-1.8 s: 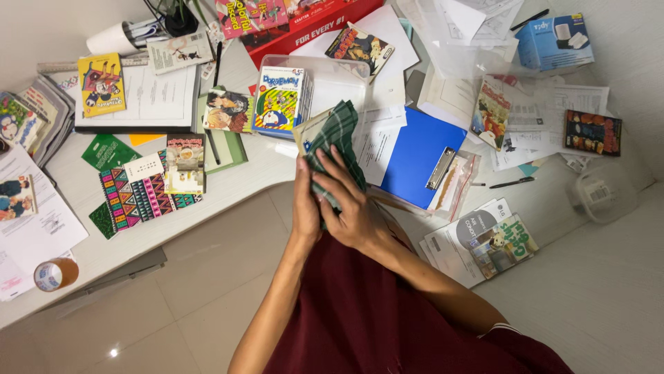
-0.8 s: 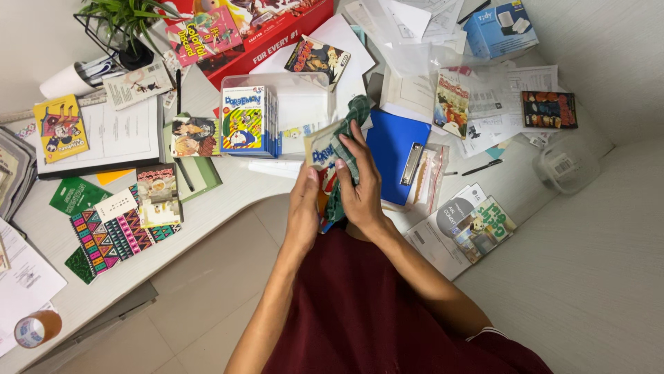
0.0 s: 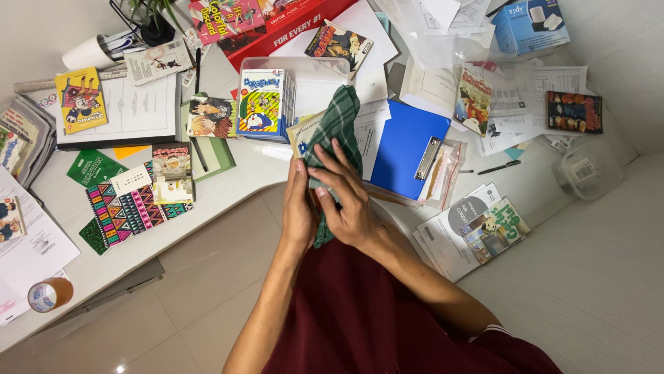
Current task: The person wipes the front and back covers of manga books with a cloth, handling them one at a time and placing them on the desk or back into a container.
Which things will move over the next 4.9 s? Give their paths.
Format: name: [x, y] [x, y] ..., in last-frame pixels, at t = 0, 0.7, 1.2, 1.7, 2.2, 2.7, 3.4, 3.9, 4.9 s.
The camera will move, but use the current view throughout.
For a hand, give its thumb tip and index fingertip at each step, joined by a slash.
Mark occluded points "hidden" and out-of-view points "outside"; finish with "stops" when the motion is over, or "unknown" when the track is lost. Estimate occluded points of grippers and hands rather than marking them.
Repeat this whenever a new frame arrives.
orange and white Doraemon manga: [313, 161] [300, 167] [310, 179] [308, 180] [307, 174] [310, 186] [280, 167] [273, 172] [242, 174]
green plaid cloth: [335, 154] [319, 167] [328, 146] [326, 158] [320, 166] [327, 151] [307, 165] [299, 156] [287, 177]
left hand: [297, 163]/[310, 140] [283, 172]/[294, 149] [289, 173]/[306, 152] [285, 175]/[311, 159] [284, 176]/[303, 157] [289, 176]/[309, 156] [255, 185]/[260, 154] [254, 187]/[261, 160] [207, 194]/[223, 164]
right hand: [321, 186]/[314, 170] [304, 202]/[296, 184] [316, 172]/[309, 149] [310, 191]/[299, 173] [305, 199]/[297, 178] [313, 177]/[306, 152] [303, 187]/[298, 156] [287, 199]/[272, 177] [281, 218]/[264, 200]

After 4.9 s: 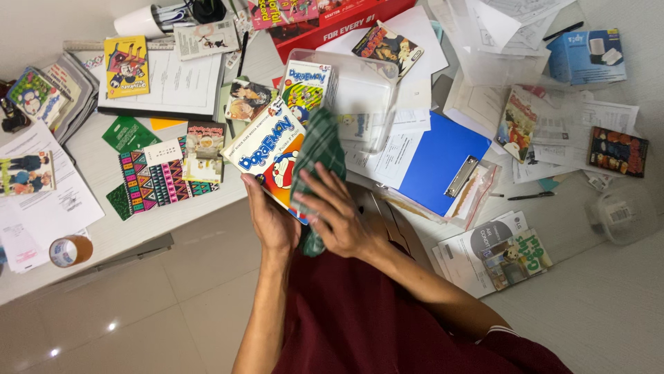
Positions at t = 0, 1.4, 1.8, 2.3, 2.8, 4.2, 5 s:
orange and white Doraemon manga: [275, 162] [265, 168] [239, 177] [196, 170] [195, 161] [236, 140] [231, 134]
green plaid cloth: [320, 171] [302, 219] [230, 205] [188, 159] [191, 161] [248, 131] [241, 119]
left hand: [240, 177]/[257, 149] [281, 170]/[233, 148] [228, 171]/[239, 147] [178, 168]/[201, 148] [176, 164]/[199, 145] [216, 146]/[229, 126] [212, 134]/[229, 116]
right hand: [308, 212]/[294, 191] [299, 196]/[303, 168] [234, 196]/[237, 166] [174, 181]/[171, 153] [189, 177]/[189, 144] [246, 171]/[231, 138] [244, 150]/[228, 123]

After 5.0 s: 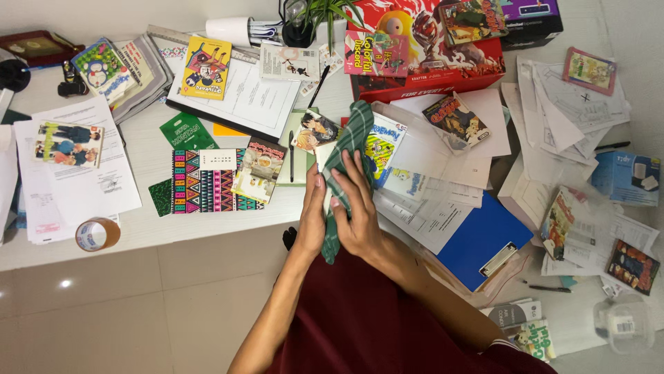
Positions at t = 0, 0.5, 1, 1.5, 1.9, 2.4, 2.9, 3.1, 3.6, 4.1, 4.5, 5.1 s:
orange and white Doraemon manga: [329, 179] [322, 178] [332, 184] [328, 172] [372, 166] [381, 177] [419, 167] [423, 155] [383, 129] [375, 132] stops
green plaid cloth: [347, 169] [337, 171] [349, 179] [357, 211] [394, 214] [436, 223] [414, 223] [409, 211] [392, 179] [389, 165] [387, 159] [385, 188]
left hand: [315, 177]/[328, 157] [304, 178]/[316, 159] [321, 184]/[324, 164] [319, 191]/[308, 167] [372, 185]/[361, 168] [375, 175]/[368, 163] [422, 173]/[421, 158] [419, 165]/[424, 152] [394, 152]/[401, 138] [356, 151]/[362, 130] [358, 153]/[360, 129] [360, 142]/[358, 121]
right hand: [337, 198]/[335, 171] [325, 203]/[320, 176] [349, 172]/[355, 148] [362, 192]/[363, 176] [399, 192]/[396, 175] [453, 208]/[441, 204] [416, 188]/[407, 178] [416, 177]/[408, 173] [400, 152]/[394, 158] [392, 141]/[395, 142] [387, 136]/[399, 133] [368, 167]/[391, 147]

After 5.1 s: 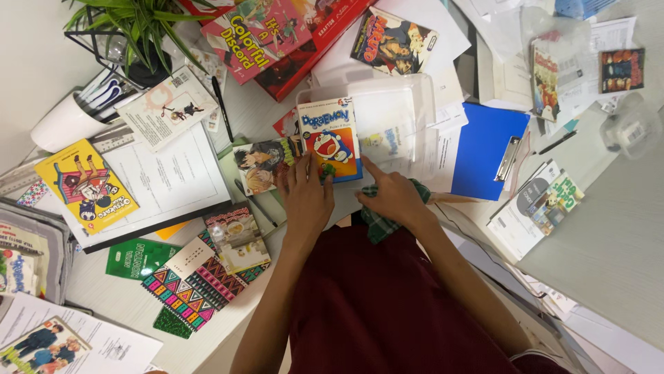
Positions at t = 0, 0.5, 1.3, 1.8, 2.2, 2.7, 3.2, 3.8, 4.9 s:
orange and white Doraemon manga: [330, 140] [330, 140] [336, 151] [327, 178] [280, 225] [264, 280] [267, 313] [231, 372] outside
green plaid cloth: [389, 210] [392, 208] [439, 185] [430, 196] [396, 224] [377, 261] [377, 288] [343, 342] [219, 366]
clear plastic container: [367, 131] [368, 128] [371, 138] [360, 154] [315, 181] [293, 224] [293, 245] [260, 291] [171, 304]
left hand: [330, 178]/[311, 155] [308, 143]/[303, 141] [313, 164]/[311, 164] [307, 194]/[302, 198] [260, 247]/[258, 252] [245, 305]/[246, 309] [247, 341]/[250, 345] outside outside
right hand: [358, 199]/[364, 154] [375, 183]/[392, 161] [435, 160]/[447, 155] [428, 166]/[432, 163] [387, 192]/[390, 188] [359, 231]/[364, 226] [364, 263]/[368, 257] [326, 321]/[332, 313] [198, 346]/[206, 337]

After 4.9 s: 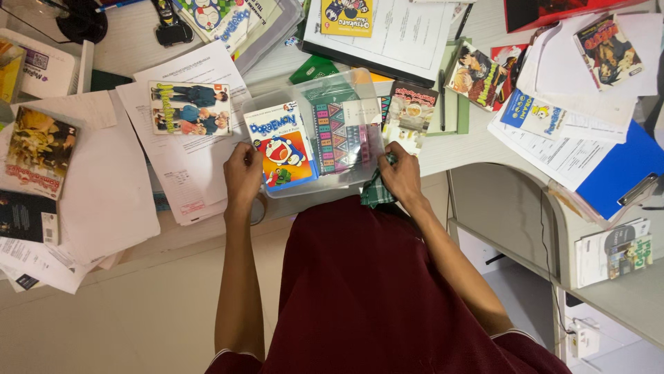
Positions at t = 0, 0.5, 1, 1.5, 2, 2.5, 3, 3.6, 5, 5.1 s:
orange and white Doraemon manga: [280, 146] [273, 145] [276, 143] [277, 142] [283, 127] stops
green plaid cloth: [380, 187] [372, 188] [372, 185] [377, 186] [403, 181] [490, 172] [508, 143] [502, 137] [532, 158] [525, 160]
clear plastic container: [313, 133] [310, 134] [311, 131] [314, 130] [312, 119] stops
manga with blond and black-haired couple: [478, 76] [478, 76] [478, 76] [478, 76] [478, 76] [478, 76] [486, 80] [469, 88] [471, 107] [468, 111]
left hand: [257, 153]/[256, 156] [251, 148]/[238, 135] [295, 144]/[286, 124] [307, 132]/[304, 120] [410, 146]/[414, 137] [508, 128]/[506, 125] [496, 93]/[486, 84] [477, 83]/[464, 73] [511, 99]/[499, 90] [516, 102]/[501, 88]
right hand: [382, 156]/[385, 156] [374, 155]/[383, 155] [372, 155]/[382, 153] [376, 156]/[386, 154] [419, 155]/[412, 162] [497, 147]/[503, 134] [525, 117]/[531, 106] [519, 112]/[510, 110] [530, 124]/[518, 123] [521, 128]/[510, 125]

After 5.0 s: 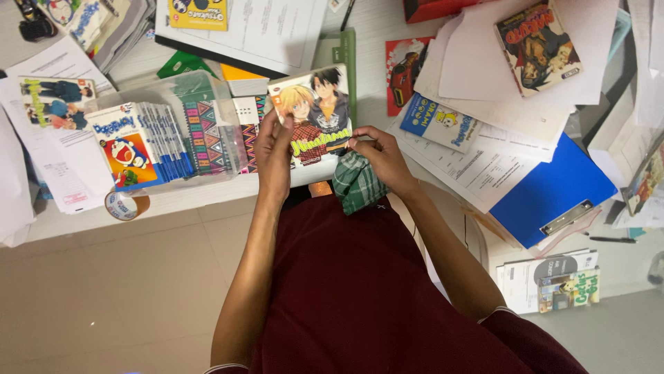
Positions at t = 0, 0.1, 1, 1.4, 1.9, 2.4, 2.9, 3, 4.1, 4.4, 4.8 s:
green plaid cloth: [358, 182] [352, 182] [283, 109] [241, 69] [234, 25] [261, 47] [246, 78] [231, 88] [195, 186] [215, 218] [245, 256]
manga with blond and black-haired couple: [312, 115] [309, 120] [263, 94] [250, 95] [264, 91] [276, 88] [256, 65] [255, 64] [260, 111] [275, 130] [287, 169]
left hand: [289, 120]/[291, 106] [290, 125]/[290, 104] [224, 97]/[213, 73] [209, 101]/[225, 59] [211, 84]/[222, 52] [206, 75]/[239, 49] [196, 89]/[221, 54] [197, 94]/[230, 58] [168, 130]/[226, 131] [185, 149]/[236, 145] [208, 198]/[260, 196]
right hand: [353, 143]/[349, 138] [345, 146]/[342, 140] [304, 108]/[304, 60] [209, 112]/[202, 55] [219, 57]/[210, 2] [230, 93]/[219, 40] [231, 115]/[227, 61] [218, 130]/[207, 77] [168, 197]/[176, 171] [183, 224]/[192, 208] [221, 258]/[238, 249]

